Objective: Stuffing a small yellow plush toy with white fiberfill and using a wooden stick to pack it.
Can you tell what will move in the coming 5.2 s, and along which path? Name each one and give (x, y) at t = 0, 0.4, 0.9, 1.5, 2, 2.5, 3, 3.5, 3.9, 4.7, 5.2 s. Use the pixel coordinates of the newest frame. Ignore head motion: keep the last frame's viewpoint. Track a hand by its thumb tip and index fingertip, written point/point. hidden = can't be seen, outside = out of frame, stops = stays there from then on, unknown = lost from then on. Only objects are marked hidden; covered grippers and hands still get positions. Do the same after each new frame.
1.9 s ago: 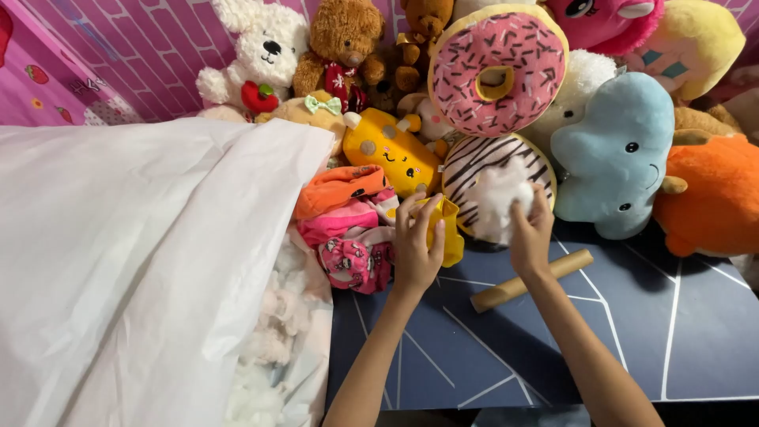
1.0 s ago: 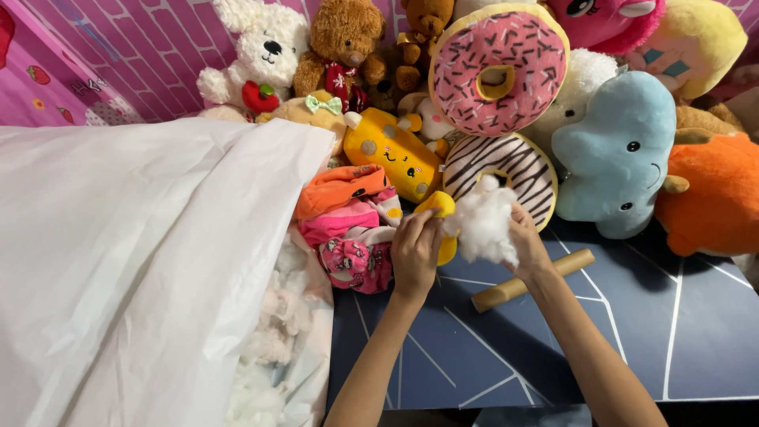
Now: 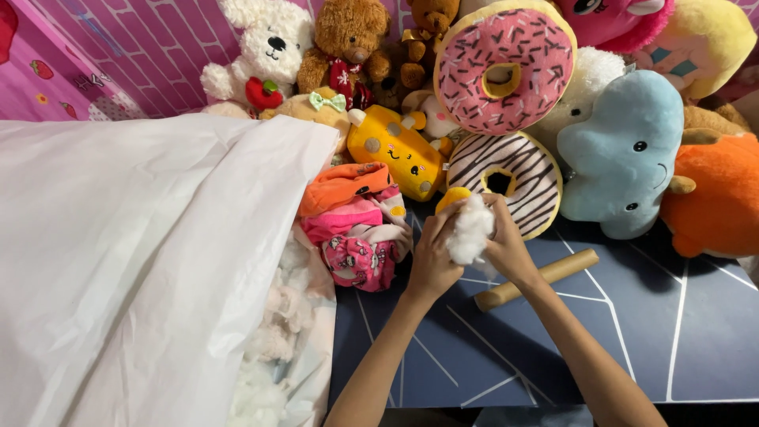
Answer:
small yellow plush toy shell: (454, 206) (458, 213) (446, 216) (469, 220) (427, 207) (453, 216) (455, 237) (457, 237) (449, 238) (443, 233) (453, 230)
wad of white fiberfill: (470, 230) (481, 227) (457, 239) (477, 252) (448, 237) (462, 241) (460, 229) (461, 236) (450, 232) (442, 230) (457, 222)
left hand: (457, 244)/(469, 215) (454, 238)/(472, 223) (444, 237)/(447, 227) (476, 248)/(477, 228) (422, 218)/(436, 208) (447, 237)/(454, 223) (446, 238)/(448, 233) (446, 235)/(455, 228) (438, 234)/(441, 202) (428, 229)/(428, 194) (444, 225)/(438, 198)
right hand: (464, 232)/(475, 203) (479, 234)/(484, 210) (460, 244)/(455, 222) (475, 226)/(486, 225) (459, 230)/(449, 203) (456, 229)/(467, 219) (459, 232)/(463, 215) (463, 236)/(470, 227) (456, 234)/(460, 225) (458, 226)/(449, 216) (470, 219)/(478, 220)

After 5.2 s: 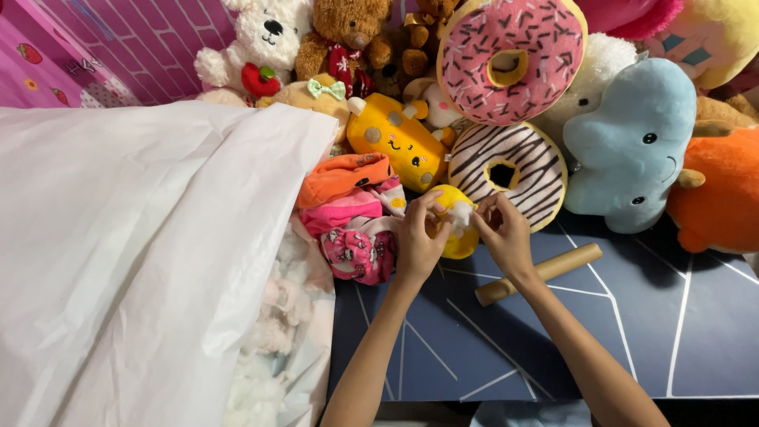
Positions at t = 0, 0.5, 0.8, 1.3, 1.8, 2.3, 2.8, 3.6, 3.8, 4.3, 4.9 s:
small yellow plush toy shell: (454, 224) (449, 219) (448, 219) (448, 226) (462, 239) (458, 232) (458, 235) (450, 228) (468, 226) (445, 231) (459, 229)
wad of white fiberfill: (459, 216) (452, 202) (451, 215) (453, 220) (472, 227) (461, 224) (456, 234) (450, 235) (478, 231) (443, 239) (458, 227)
left hand: (446, 219)/(440, 192) (444, 216)/(428, 181) (445, 222)/(442, 209) (436, 218)/(438, 212) (463, 226)/(459, 207) (452, 225)/(452, 222) (437, 225)/(458, 205) (439, 228)/(441, 198) (469, 237)/(469, 194) (430, 234)/(437, 189) (443, 236)/(456, 187)
right hand: (472, 213)/(480, 214) (457, 222)/(450, 216) (461, 221)/(465, 216) (456, 221)/(459, 200) (477, 223)/(476, 213) (468, 217)/(463, 208) (472, 225)/(471, 214) (451, 232)/(462, 219) (471, 216)/(485, 218) (448, 236)/(458, 236) (467, 216)/(483, 220)

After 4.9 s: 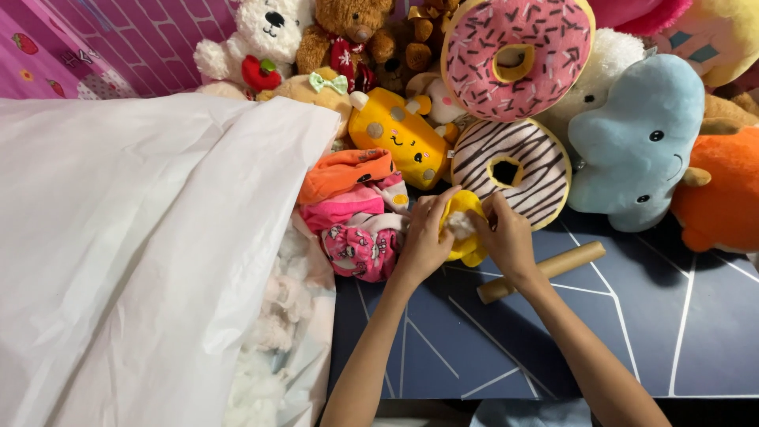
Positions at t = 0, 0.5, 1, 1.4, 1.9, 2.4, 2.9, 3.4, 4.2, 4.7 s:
left hand: (446, 233)/(460, 184) (438, 231)/(450, 184) (456, 237)/(467, 198) (474, 236)/(472, 225) (461, 243)/(464, 231) (451, 236)/(450, 231) (482, 253)/(473, 258) (469, 236)/(467, 189) (454, 216)/(456, 197) (444, 215)/(448, 191)
right hand: (470, 213)/(487, 217) (457, 232)/(459, 211) (483, 225)/(485, 221) (483, 218)/(495, 216) (471, 225)/(485, 216) (469, 211)/(473, 212) (483, 223)/(490, 217) (479, 224)/(478, 214) (476, 217)/(474, 201) (467, 215)/(459, 211)

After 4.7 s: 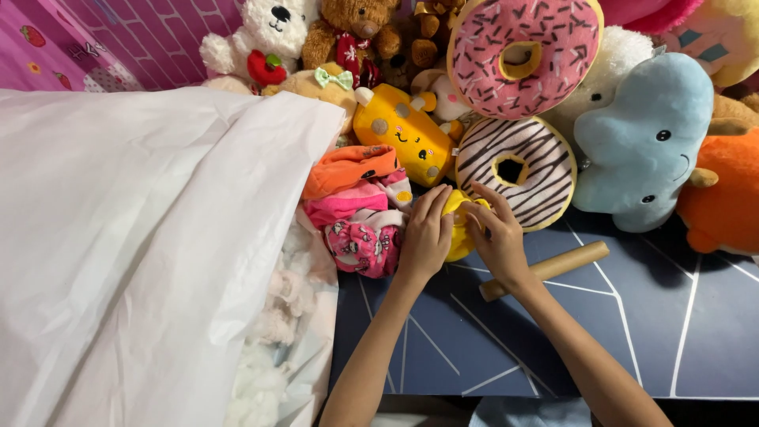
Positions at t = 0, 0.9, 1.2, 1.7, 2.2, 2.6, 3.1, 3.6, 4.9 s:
left hand: (448, 211)/(452, 188) (340, 319)/(347, 266) (299, 388)/(273, 363) (262, 310)/(262, 281) (258, 301)/(259, 275) (263, 297)/(261, 272) (282, 316)/(257, 311) (294, 313)/(244, 297) (361, 262)/(345, 222)
right hand: (471, 212)/(463, 207) (486, 229)/(464, 234) (368, 313)/(347, 310) (279, 301)/(259, 281) (295, 298)/(283, 295) (324, 292)/(314, 284) (305, 308)/(290, 291) (295, 299)/(264, 268) (464, 220)/(452, 194)

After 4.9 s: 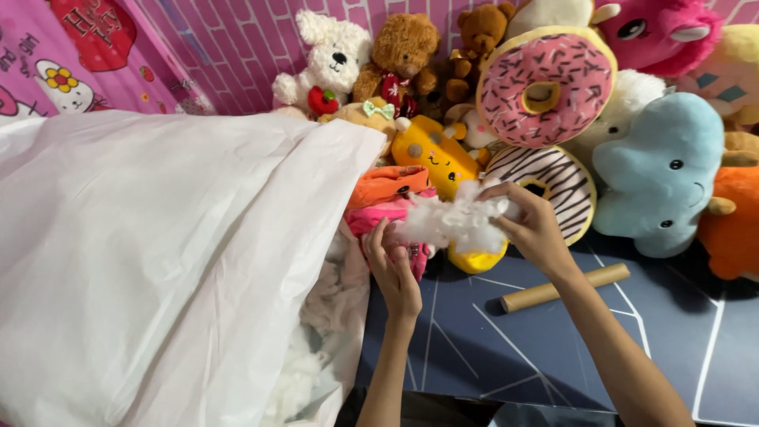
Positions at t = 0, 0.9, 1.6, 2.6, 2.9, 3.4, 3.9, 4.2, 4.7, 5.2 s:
small yellow plush toy shell: (477, 248) (477, 248) (477, 248) (477, 230) (483, 234) (480, 234) (483, 229) (468, 214) (468, 227) (460, 220)
wad of white fiberfill: (457, 221) (524, 230) (525, 237) (540, 230) (554, 229) (536, 240) (502, 246) (495, 231) (490, 229) (477, 232)
left hand: (397, 248)/(385, 217) (491, 222)/(491, 206) (531, 260)/(512, 219) (521, 253)/(527, 220) (490, 228)/(487, 229) (490, 222)/(486, 215) (491, 241)/(504, 218) (474, 241)/(487, 216) (470, 226)/(488, 201) (459, 237)/(464, 212)
right hand: (486, 220)/(475, 196) (549, 234)/(547, 215) (539, 244)/(532, 212) (539, 242)/(549, 222) (556, 239)/(569, 223) (537, 241)/(542, 224) (505, 252)/(504, 236) (501, 231)/(502, 198) (494, 228)/(495, 203) (465, 233)/(472, 205)

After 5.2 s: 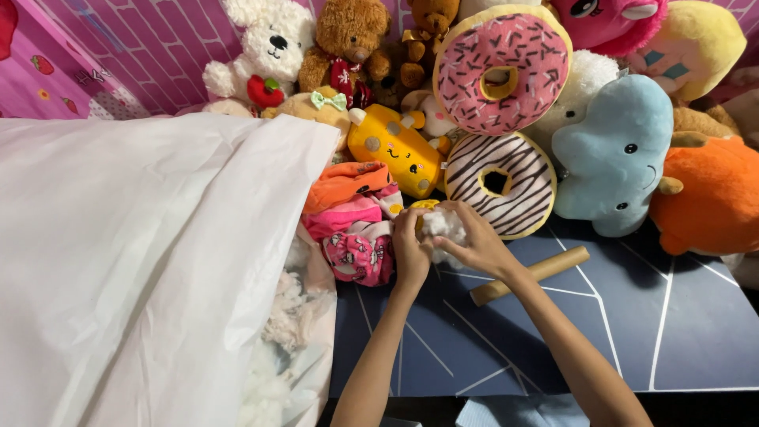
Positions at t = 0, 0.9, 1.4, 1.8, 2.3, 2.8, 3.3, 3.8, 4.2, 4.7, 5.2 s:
small yellow plush toy shell: (426, 216) (436, 215) (431, 219) (435, 219) (434, 220) (445, 221) (433, 206) (434, 211) (444, 222) (439, 219) (441, 217)
wad of white fiberfill: (444, 234) (457, 244) (454, 243) (455, 249) (457, 250) (469, 256) (462, 230) (459, 248) (477, 257) (456, 258) (455, 253)
left hand: (426, 238)/(429, 213) (440, 236)/(454, 206) (436, 233)/(440, 211) (435, 232)/(447, 210) (438, 230)/(449, 214) (457, 237)/(463, 226) (431, 216)/(430, 198) (439, 222)/(440, 212) (473, 245)/(466, 214) (438, 236)/(443, 201) (435, 236)/(443, 199)
right hand: (432, 238)/(437, 206) (465, 234)/(454, 215) (451, 228)/(447, 217) (450, 235)/(446, 218) (447, 227)/(442, 219) (470, 231)/(468, 215) (469, 218)/(460, 205) (463, 227)/(455, 207) (469, 231)/(467, 220) (451, 230)/(451, 219) (455, 228)/(450, 217)

